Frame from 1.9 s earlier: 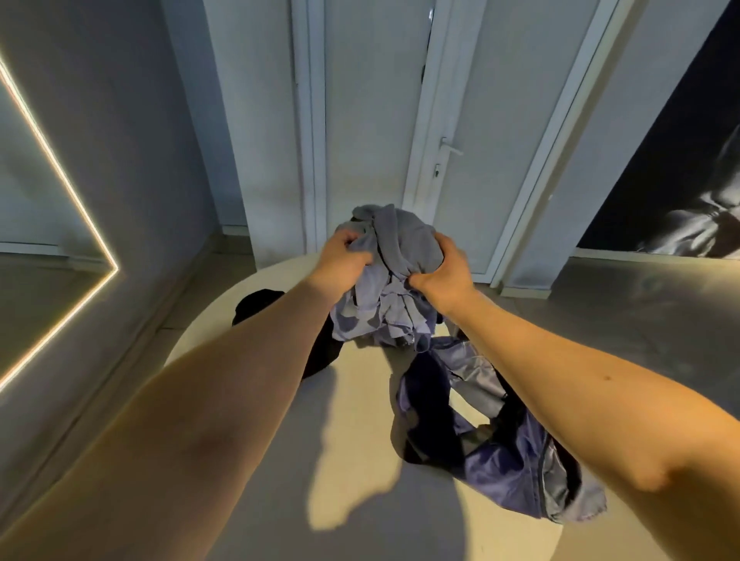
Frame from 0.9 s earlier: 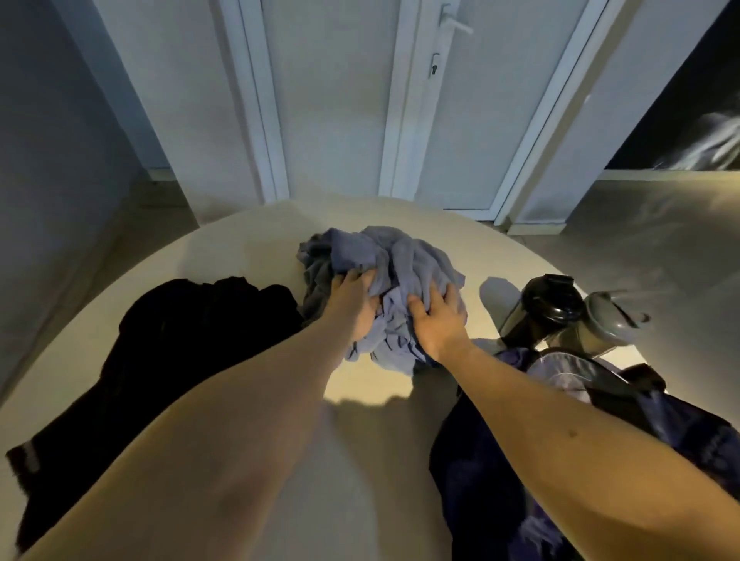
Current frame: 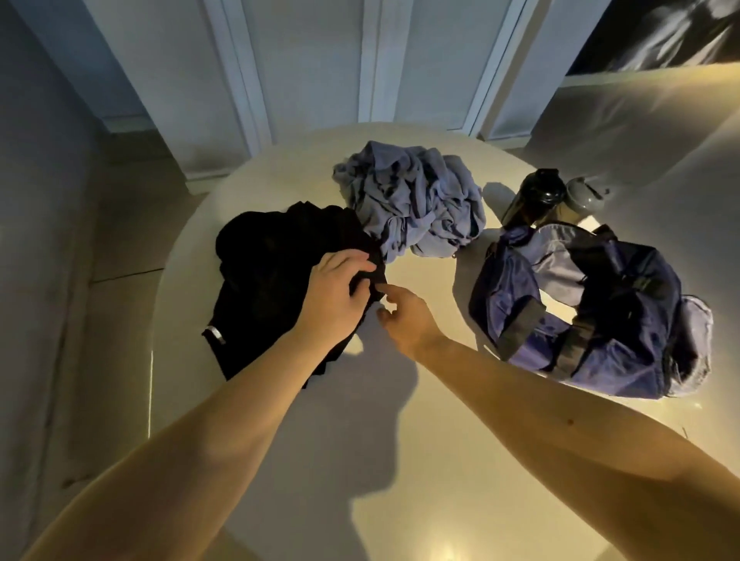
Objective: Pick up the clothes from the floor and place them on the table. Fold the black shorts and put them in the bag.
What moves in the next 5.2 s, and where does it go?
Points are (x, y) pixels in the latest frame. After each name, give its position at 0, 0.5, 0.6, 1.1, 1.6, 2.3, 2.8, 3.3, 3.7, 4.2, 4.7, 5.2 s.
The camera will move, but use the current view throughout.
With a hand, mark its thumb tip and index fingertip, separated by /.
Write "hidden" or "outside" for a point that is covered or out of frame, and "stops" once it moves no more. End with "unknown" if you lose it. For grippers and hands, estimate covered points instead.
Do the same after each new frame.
black shorts with reflective stripes: (277, 307) (291, 309) (294, 308) (297, 307) (279, 314) (279, 320) (258, 292) (281, 338) (370, 418) (502, 476) (448, 492) (467, 503)
left hand: (363, 284)/(370, 269) (287, 337)/(281, 322) (290, 339)/(284, 321) (288, 352)/(286, 331) (250, 374)/(254, 363) (264, 312)/(247, 285) (285, 318)/(189, 234) (262, 356)/(237, 291) (229, 506)/(232, 408) outside outside/(737, 541) outside
right hand: (386, 310)/(377, 286) (337, 336)/(330, 315) (338, 335)/(329, 317) (343, 351)/(330, 346) (297, 387)/(294, 344) (288, 252)/(292, 249) (227, 158)/(240, 96) unknown

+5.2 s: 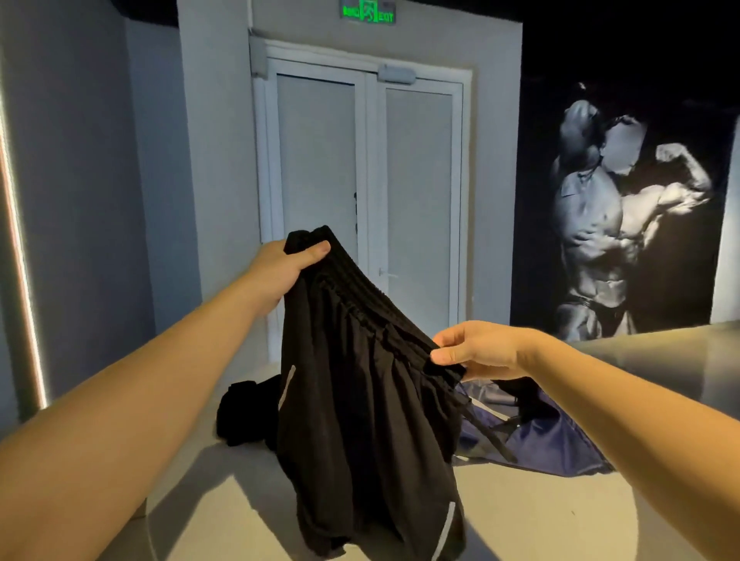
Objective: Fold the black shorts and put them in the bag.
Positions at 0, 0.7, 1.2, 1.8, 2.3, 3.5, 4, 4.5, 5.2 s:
black shorts with reflective stripes: (368, 411) (289, 429) (261, 426) (313, 384) (313, 460) (332, 556) (332, 538) (335, 539) (312, 523)
left hand: (331, 244)/(327, 248) (251, 262)/(246, 262) (286, 262)/(280, 267) (238, 230)/(234, 234) (240, 284)/(237, 298) (302, 447)/(288, 427) (299, 428)/(288, 411) (353, 499)/(346, 478) (419, 557)/outside
right hand: (432, 359)/(424, 364) (395, 310)/(390, 317) (275, 406)/(317, 377) (395, 287)/(389, 283) (386, 304)/(386, 306) (335, 453)/(333, 435) (325, 440)/(326, 428) (403, 483)/(409, 460) (441, 548)/(448, 514)

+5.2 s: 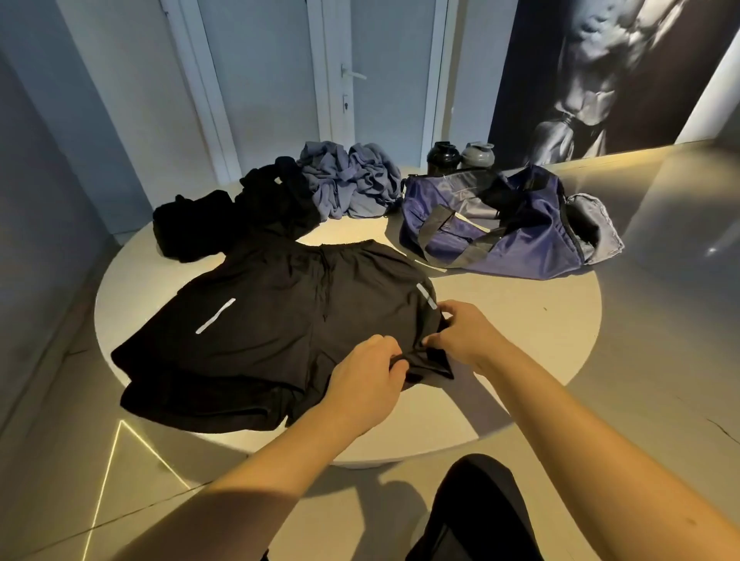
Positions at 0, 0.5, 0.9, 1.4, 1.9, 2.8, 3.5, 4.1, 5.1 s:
black shorts with reflective stripes: (289, 335) (280, 332) (270, 328) (232, 340) (236, 348) (229, 347) (271, 333) (322, 344) (326, 350)
left hand: (404, 355)/(399, 361) (396, 326)/(397, 320) (377, 308)/(377, 300) (289, 288)/(284, 271) (160, 349)/(135, 313) (195, 355)/(189, 322) (258, 375)/(242, 335) (288, 254)/(273, 262) (305, 332)/(309, 301)
right hand: (423, 345)/(429, 317) (399, 285)/(405, 295) (383, 264)/(392, 275) (329, 219)/(328, 219) (218, 255)/(228, 249) (208, 300)/(200, 273) (289, 405)/(275, 357) (364, 267)/(372, 271) (341, 333)/(335, 310)

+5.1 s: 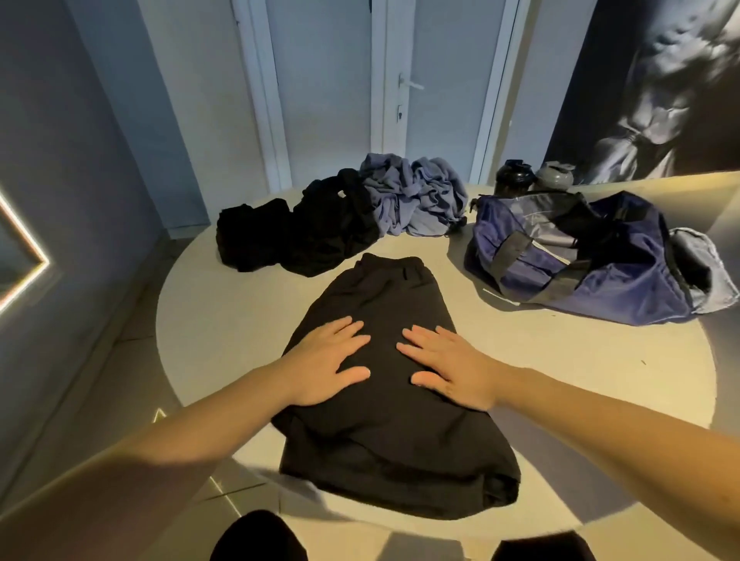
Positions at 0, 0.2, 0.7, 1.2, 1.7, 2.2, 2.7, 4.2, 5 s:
black shorts with reflective stripes: (390, 387) (391, 381) (379, 406) (376, 407) (371, 328) (376, 339) (381, 336) (465, 341) (612, 246)
navy duffel bag: (584, 254) (584, 254) (584, 254) (584, 254) (584, 254) (584, 254) (584, 254) (584, 254) (558, 251)
left hand: (368, 365)/(371, 329) (359, 375)/(365, 349) (345, 530)/(366, 460) (341, 482)/(363, 466) (350, 288)/(351, 265) (372, 316)/(369, 287) (356, 310)/(342, 274) (455, 277)/(439, 302) (505, 235)/(485, 222)
right hand: (412, 373)/(399, 342) (420, 363)/(408, 346) (466, 560)/(437, 483) (481, 474)/(462, 454) (424, 275)/(428, 262) (394, 312)/(390, 292) (419, 316)/(440, 274) (445, 354)/(450, 347) (632, 264)/(635, 267)

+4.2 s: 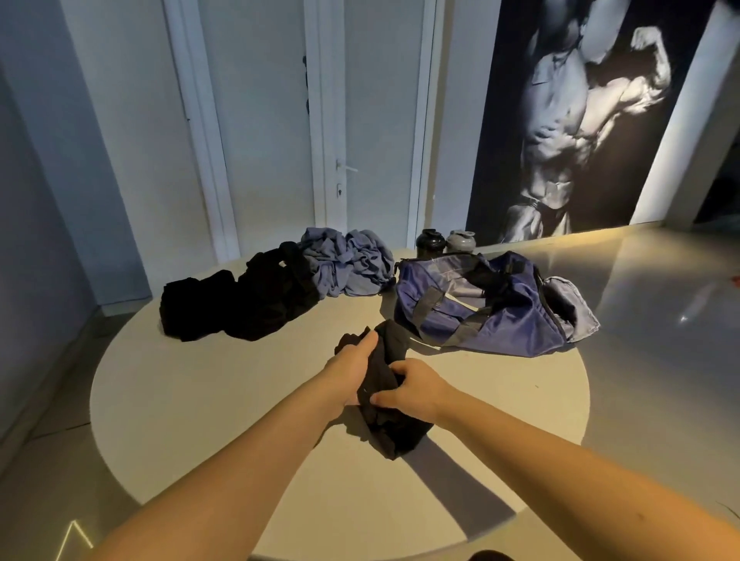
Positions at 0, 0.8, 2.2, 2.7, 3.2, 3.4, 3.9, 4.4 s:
black shorts with reflective stripes: (387, 382) (492, 294) (427, 331) (411, 313) (398, 317) (392, 317) (394, 313) (404, 333)
navy duffel bag: (486, 303) (462, 302) (449, 395) (444, 390) (448, 395) (440, 394) (442, 391) (449, 396)
left hand: (373, 328)/(367, 351) (420, 291)/(404, 282) (402, 368)/(387, 347) (403, 359)/(406, 364) (403, 384)/(408, 380) (422, 365)/(377, 375) (406, 362)/(413, 362) (396, 366)/(383, 368)
right hand: (369, 394)/(375, 389) (506, 307)/(509, 309) (449, 339)/(453, 341) (418, 305)/(423, 300) (394, 335)/(404, 331) (393, 334)/(403, 334) (395, 341)/(408, 337) (409, 373)/(428, 367)

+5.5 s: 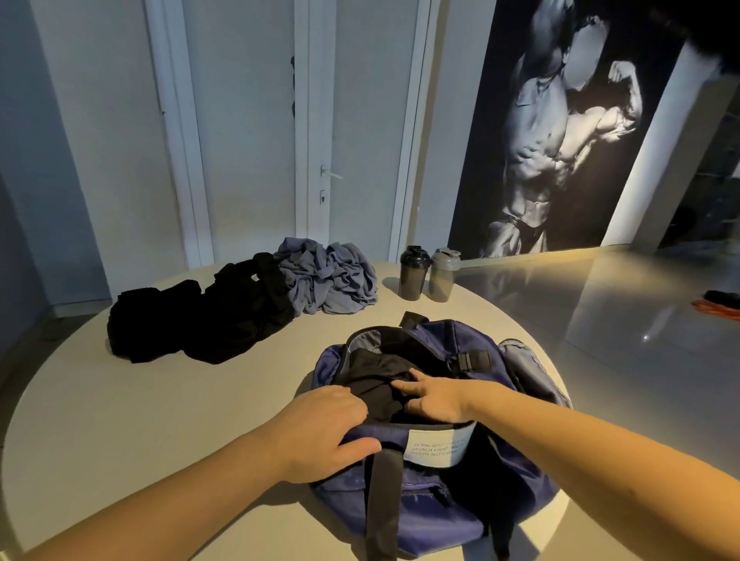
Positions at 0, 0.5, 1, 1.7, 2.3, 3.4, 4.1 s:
black shorts with reflective stripes: (379, 382) (386, 366) (403, 367) (386, 375) (397, 378) (413, 360) hidden
navy duffel bag: (437, 437) (436, 438) (422, 425) (416, 432) (417, 429) (435, 408) (460, 366)
left hand: (380, 436)/(350, 431) (346, 362)/(314, 364) (334, 325)/(319, 340) (324, 345)/(306, 364) (327, 360)/(320, 349) (363, 391)/(348, 389) (402, 344)/(389, 332)
right hand: (405, 405)/(391, 377) (374, 384)/(354, 368) (364, 390)/(357, 387) (354, 444)/(336, 430) (351, 371)/(361, 395) (475, 369)/(465, 378) (484, 337)/(477, 331)

